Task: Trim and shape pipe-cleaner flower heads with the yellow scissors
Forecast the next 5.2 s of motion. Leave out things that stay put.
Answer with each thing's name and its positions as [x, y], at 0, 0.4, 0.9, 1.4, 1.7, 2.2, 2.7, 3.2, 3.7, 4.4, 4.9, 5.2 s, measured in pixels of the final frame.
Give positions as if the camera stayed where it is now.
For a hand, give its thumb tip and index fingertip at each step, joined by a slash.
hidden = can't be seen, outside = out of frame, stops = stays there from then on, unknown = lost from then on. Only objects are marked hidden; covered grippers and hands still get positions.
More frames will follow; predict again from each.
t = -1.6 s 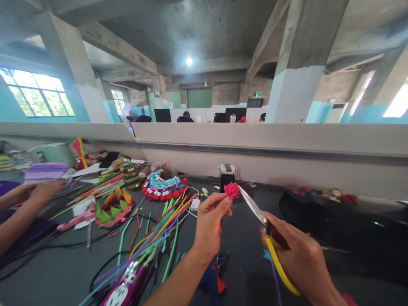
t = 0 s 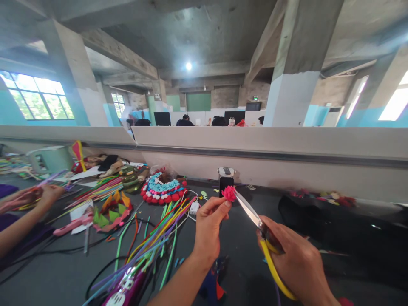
right hand: [265, 233]/[260, 220] [265, 234]/[259, 220] [266, 234]/[260, 221] [269, 233]/[263, 223] [273, 237]/[263, 225] [265, 232]/[263, 225] [264, 237]/[258, 227] [263, 237]/[258, 230] [271, 240]/[259, 231] [263, 235]/[261, 229] [263, 237]/[259, 231] [263, 238]/[259, 232]

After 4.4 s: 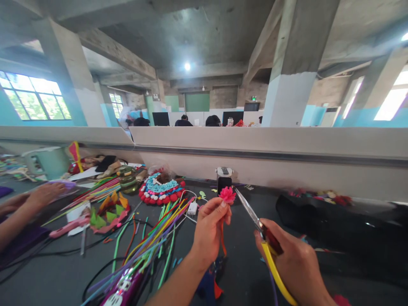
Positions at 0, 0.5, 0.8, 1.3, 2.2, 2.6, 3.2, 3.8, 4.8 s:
right hand: [260, 235]/[258, 228] [260, 237]/[256, 231] [260, 238]/[256, 231] [264, 237]/[256, 227] [261, 238]/[256, 228] [266, 242]/[254, 227] [269, 240]/[257, 230] [261, 236]/[257, 229] [260, 238]/[256, 228]

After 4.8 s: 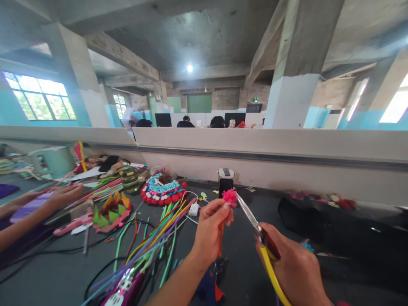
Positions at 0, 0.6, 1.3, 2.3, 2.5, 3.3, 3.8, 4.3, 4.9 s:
right hand: [262, 240]/[258, 231] [262, 240]/[257, 233] [262, 241]/[257, 235] [266, 243]/[257, 236] [266, 243]/[257, 237] [254, 239]/[253, 242] [253, 238]/[249, 236] [253, 239]/[251, 239] [256, 237]/[253, 236]

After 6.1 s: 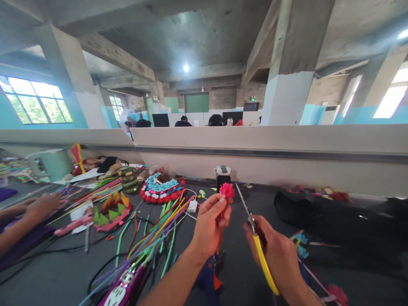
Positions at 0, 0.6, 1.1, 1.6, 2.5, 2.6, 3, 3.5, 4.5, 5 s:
scissors with yellow and red handles: [254, 229] [252, 230] [253, 229] [246, 297] outside stops
pink flower with orange stem: [226, 196] [224, 193] [226, 201] [235, 271] hidden hidden outside outside [297, 249] [283, 238]
blue flower with yellow stem: [298, 242] [298, 242] [298, 242] [298, 242] [298, 242] [298, 242] [298, 242] [298, 242] [298, 242] [273, 236]
left hand: [228, 198]/[230, 204] [223, 195]/[227, 203] [227, 204]/[232, 207] [235, 276]/[239, 282] unknown
right hand: [247, 227]/[249, 228] [245, 229]/[247, 231] [252, 236]/[254, 239] outside/[250, 290] unknown

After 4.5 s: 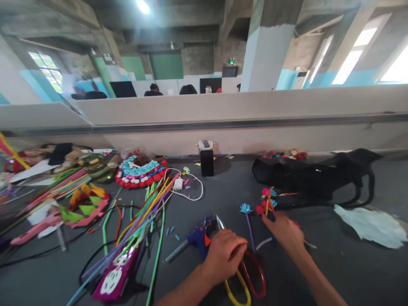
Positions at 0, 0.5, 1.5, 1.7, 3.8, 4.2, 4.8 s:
pink flower with orange stem: [267, 202] [258, 198] [229, 205] [240, 204] hidden [269, 210] [260, 210]
blue flower with yellow stem: [270, 195] [250, 196] [224, 211] [232, 210] [221, 204] stops
blue flower with purple stem: [247, 216] [247, 216] [247, 216] [247, 216] [230, 201] stops
red flower with pale pink stem: [287, 224] [287, 224] [287, 224] [287, 224] hidden hidden [275, 217]
left hand: [246, 246]/[255, 245] [252, 239]/[254, 233] [243, 236]/[249, 236] [244, 238]/[246, 240] [233, 227]/[234, 232] stops
right hand: [264, 212]/[273, 218] [261, 224]/[262, 223] [240, 231]/[237, 227] [244, 230]/[244, 225] unknown

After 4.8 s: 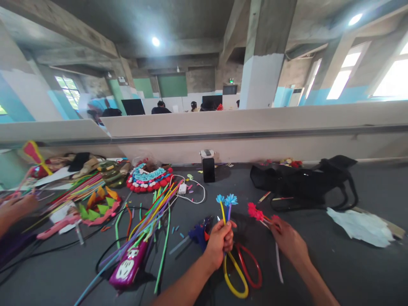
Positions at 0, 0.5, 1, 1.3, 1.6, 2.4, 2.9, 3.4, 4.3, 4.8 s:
pink flower with orange stem: [258, 212] [246, 190] [231, 186] [229, 185] [231, 184] [222, 187] [218, 191] [209, 191] [228, 196] [226, 195]
blue flower with yellow stem: [222, 206] [217, 204] [211, 198] [210, 198] [206, 196] [205, 195] [203, 196] [196, 196] [212, 196] [213, 198]
blue flower with purple stem: [230, 206] [224, 202] [218, 195] [217, 195] [213, 194] [212, 192] [212, 191] [201, 190] [220, 194] [220, 195]
red flower with pale pink stem: [273, 220] [273, 197] [251, 192] [252, 193] [257, 193] [249, 199] [228, 201] [241, 197] [247, 206] [249, 206]
red flower with pale pink stem: [262, 219] [261, 209] [242, 204] [240, 205] [242, 203] [234, 209] [229, 232] [230, 211] [233, 200] [231, 200]
left hand: [232, 222]/[233, 227] [229, 217]/[230, 220] [226, 208]/[226, 209] [224, 208]/[225, 211] [219, 205]/[222, 209] [219, 206]/[223, 206] [220, 208]/[224, 209] [217, 205]/[216, 208] [228, 211]/[229, 209] [229, 211]/[230, 216]
right hand: [269, 224]/[270, 224] [258, 202]/[254, 206] [240, 196]/[236, 195] [239, 200]/[235, 199] [242, 199]/[238, 199] [233, 206]/[231, 206] [220, 214]/[220, 213] [228, 209]/[226, 210] [234, 206]/[227, 200] [232, 206]/[226, 200]

